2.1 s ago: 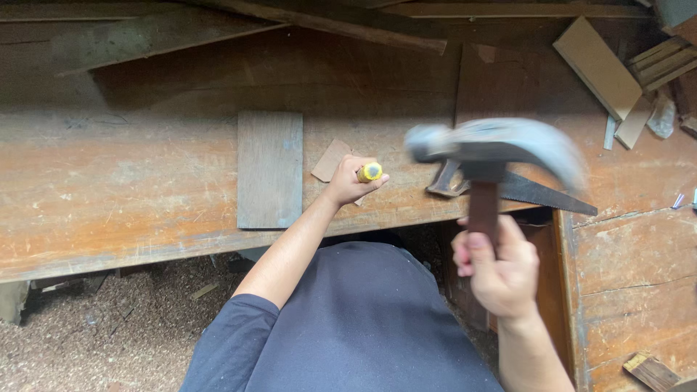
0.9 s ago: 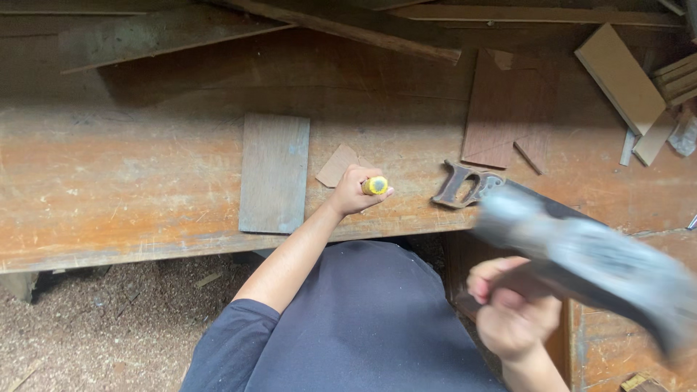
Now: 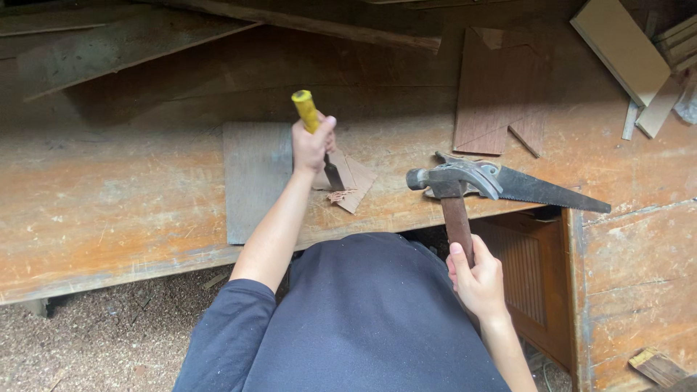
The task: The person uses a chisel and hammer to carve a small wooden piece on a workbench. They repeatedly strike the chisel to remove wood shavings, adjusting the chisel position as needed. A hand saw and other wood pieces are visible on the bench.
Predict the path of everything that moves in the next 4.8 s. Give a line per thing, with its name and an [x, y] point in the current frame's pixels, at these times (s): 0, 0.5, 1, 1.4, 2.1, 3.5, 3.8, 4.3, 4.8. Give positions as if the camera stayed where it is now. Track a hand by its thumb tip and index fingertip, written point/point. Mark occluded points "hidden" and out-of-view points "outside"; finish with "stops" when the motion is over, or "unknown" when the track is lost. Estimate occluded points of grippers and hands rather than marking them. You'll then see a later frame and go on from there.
claw hammer with wooden handle: [453, 205] [396, 194] [402, 190] [402, 189] [402, 184] [404, 187] [403, 187] [405, 186] [494, 230]
yellow-handled chisel: [317, 138] [306, 136] [302, 150] [317, 150] [391, 210] [333, 167] [335, 170] [353, 171] [378, 176]
small carved wooden piece: [346, 181] [346, 181] [346, 181] [351, 170] [345, 177] [358, 177] [357, 177] [340, 180] [327, 176]
left hand: [331, 121]/[324, 125] [305, 104]/[302, 114] [289, 117]/[287, 123] [329, 136]/[323, 143] [421, 217]/[412, 214] [347, 161]/[340, 171] [355, 165]/[350, 174] [378, 169]/[369, 178] [391, 182]/[386, 171]
right hand: [451, 245]/[448, 244] [410, 216]/[414, 217] [414, 213]/[417, 210] [413, 210]/[419, 210] [409, 214]/[419, 206] [413, 207]/[418, 206] [413, 207]/[417, 205] [414, 206]/[413, 206] [476, 259]/[497, 234]

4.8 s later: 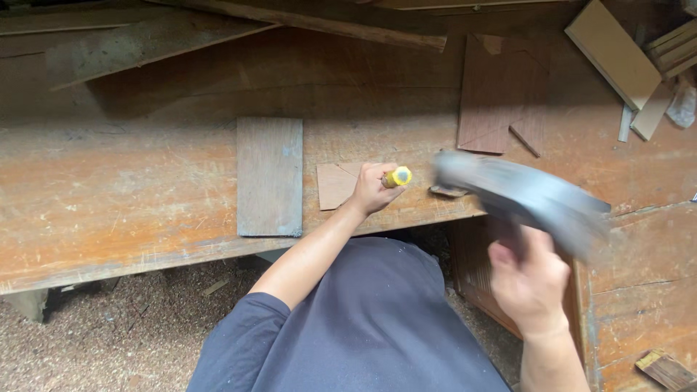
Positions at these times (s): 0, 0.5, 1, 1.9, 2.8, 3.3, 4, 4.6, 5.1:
claw hammer with wooden handle: [514, 212] [437, 210] [544, 199] [476, 192] [452, 201] [544, 164] [488, 191] [520, 239] [409, 203]
yellow-handled chisel: [393, 179] [378, 177] [395, 190] [400, 173] [391, 177] [381, 171] [376, 171] [368, 160] [359, 171]
left hand: [405, 185]/[401, 174] [398, 185]/[399, 176] [411, 192]/[398, 193] [421, 180]/[418, 175] [409, 185]/[400, 181] [402, 174]/[388, 179] [395, 177]/[390, 174] [385, 163]/[379, 167] [380, 174]/[376, 168]
right hand: [498, 240]/[517, 216] [440, 251]/[448, 227] [527, 227]/[518, 214] [491, 199]/[480, 179] [463, 221]/[462, 200] [538, 194]/[532, 190] [478, 218]/[473, 218] [476, 264]/[481, 245] [408, 227]/[415, 204]

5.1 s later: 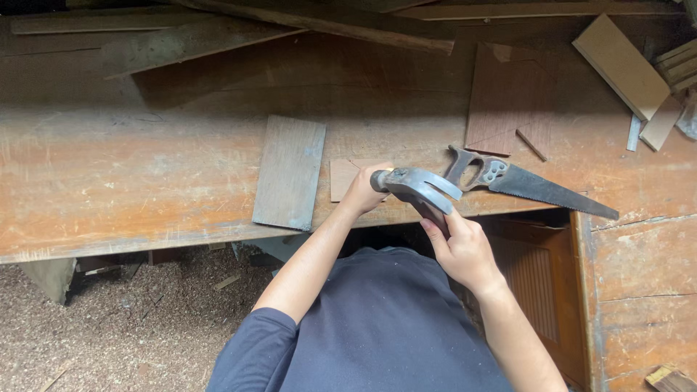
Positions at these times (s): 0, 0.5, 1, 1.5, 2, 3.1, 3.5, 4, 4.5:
claw hammer with wooden handle: [425, 201] [549, 206] [426, 205] [506, 223] [426, 199] [428, 201] [439, 193] [495, 214] [455, 205]
yellow-handled chisel: [377, 180] [378, 173] [379, 171] [377, 173] [379, 176] [378, 161] [374, 178] [385, 177] [399, 189]
left hand: [397, 183]/[393, 178] [395, 174]/[389, 181] [385, 183]/[389, 178] [394, 176]/[388, 181] [395, 187]/[393, 179] [387, 171]/[385, 161] [393, 187]/[376, 168] [392, 191]/[397, 178] [396, 195]/[405, 179]
right hand: [424, 223]/[430, 202] [510, 223]/[505, 208] [438, 218]/[437, 193] [485, 234]/[490, 221] [423, 214]/[430, 194] [422, 215]/[427, 197] [431, 210]/[441, 194] [462, 222]/[471, 204] [452, 226]/[457, 206]

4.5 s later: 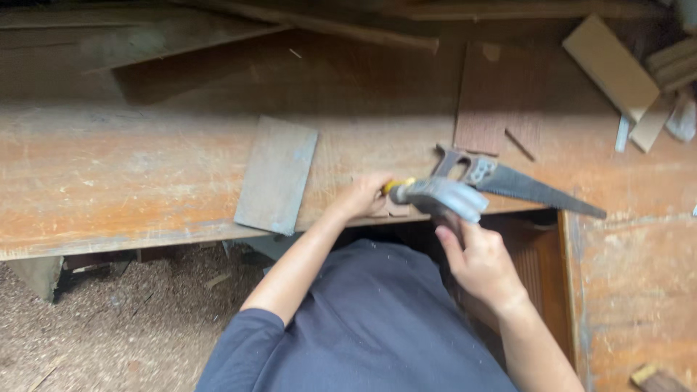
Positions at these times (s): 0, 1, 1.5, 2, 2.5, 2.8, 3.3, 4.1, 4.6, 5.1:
claw hammer with wooden handle: [444, 209] [483, 193] [451, 176] [406, 216] [406, 214] [411, 214] [407, 212] [517, 152] [442, 161] [488, 154]
yellow-handled chisel: [391, 188] [380, 182] [381, 180] [326, 145] [361, 154] [363, 154] [363, 157] [377, 168] stops
small carved wooden piece: [390, 207] [390, 207] [390, 207] [374, 193] stops
left hand: [388, 194]/[397, 178] [403, 187]/[397, 180] [400, 184]/[385, 189] [335, 132]/[325, 143] [381, 157]/[372, 164] [383, 151]/[374, 160] [383, 152]/[375, 162] [395, 170]/[380, 175] [393, 181]/[391, 172] [396, 179]/[391, 174]
right hand: [440, 231]/[446, 210] [461, 200]/[460, 188] [444, 189]/[448, 181] [404, 224]/[412, 223] [400, 221]/[407, 220] [405, 218]/[412, 215] [404, 218]/[410, 213] [506, 169]/[503, 156] [443, 179]/[442, 157] [478, 173]/[479, 162]

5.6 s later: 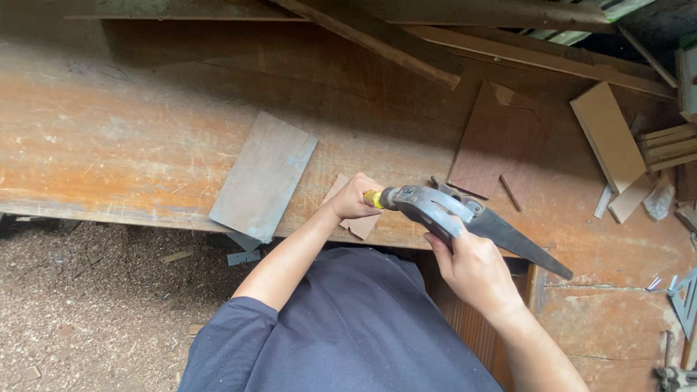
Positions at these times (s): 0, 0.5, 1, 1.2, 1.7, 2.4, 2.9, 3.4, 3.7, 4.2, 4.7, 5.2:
claw hammer with wooden handle: [436, 220] [467, 223] [425, 219] [424, 219] [605, 277] [436, 213] [398, 229] [398, 229] [400, 229] [400, 230] [405, 227] [419, 224]
yellow-handled chisel: [371, 198] [374, 197] [370, 193] [368, 194] [376, 195] [373, 195] [376, 230] [381, 240] [388, 242] [387, 247] [388, 249] [382, 252]
left hand: [383, 212]/[387, 200] [387, 207]/[382, 203] [389, 209]/[383, 202] [387, 209]/[384, 201] [388, 206]/[382, 202] [387, 208]/[381, 203] [390, 245]/[382, 239] [394, 257]/[394, 252] [399, 260]/[406, 255] [398, 267]/[401, 258] [400, 279]/[400, 261] [395, 268]/[396, 262]
right hand: [430, 238]/[438, 223] [454, 241]/[461, 226] [423, 241]/[427, 226] [421, 237]/[428, 223] [551, 289]/[536, 260] [430, 227]/[440, 228] [396, 239]/[400, 231] [399, 241]/[404, 234] [400, 246]/[400, 231] [401, 239]/[402, 233] [401, 233]/[407, 242] [415, 228]/[415, 235]

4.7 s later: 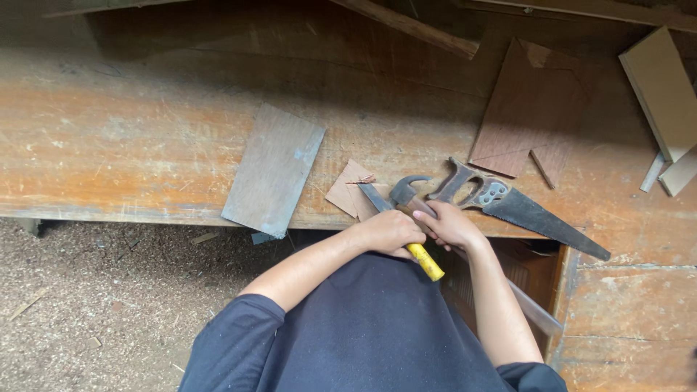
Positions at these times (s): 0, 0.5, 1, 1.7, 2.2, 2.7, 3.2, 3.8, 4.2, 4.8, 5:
claw hammer with wooden handle: [419, 206] [436, 202] [457, 208] [414, 205] [405, 196] [406, 191] [409, 188] [411, 184] stops
yellow-handled chisel: [400, 230] [395, 229] [407, 213] [398, 139] [380, 152] [341, 161] [314, 184] [298, 195] [300, 193] [270, 159] [261, 176]
small carved wooden piece: [355, 191] [355, 191] [355, 191] [373, 201] [365, 199] [368, 179] stops
left hand: [412, 261]/[413, 243] [409, 246]/[410, 240] [427, 235]/[425, 220] [413, 148]/[407, 136] [398, 165]/[393, 151] [364, 176]/[353, 171] [334, 193]/[321, 194] [300, 209]/[294, 208] [309, 200]/[305, 198] [222, 143]/[244, 166] [250, 163]/[256, 184]
right hand: [415, 212]/[422, 221] [430, 208]/[431, 213] [454, 217]/[449, 222] [410, 212]/[413, 214] [401, 201]/[403, 200] [404, 196]/[403, 196] [405, 191]/[405, 191] [407, 188]/[405, 187] stops

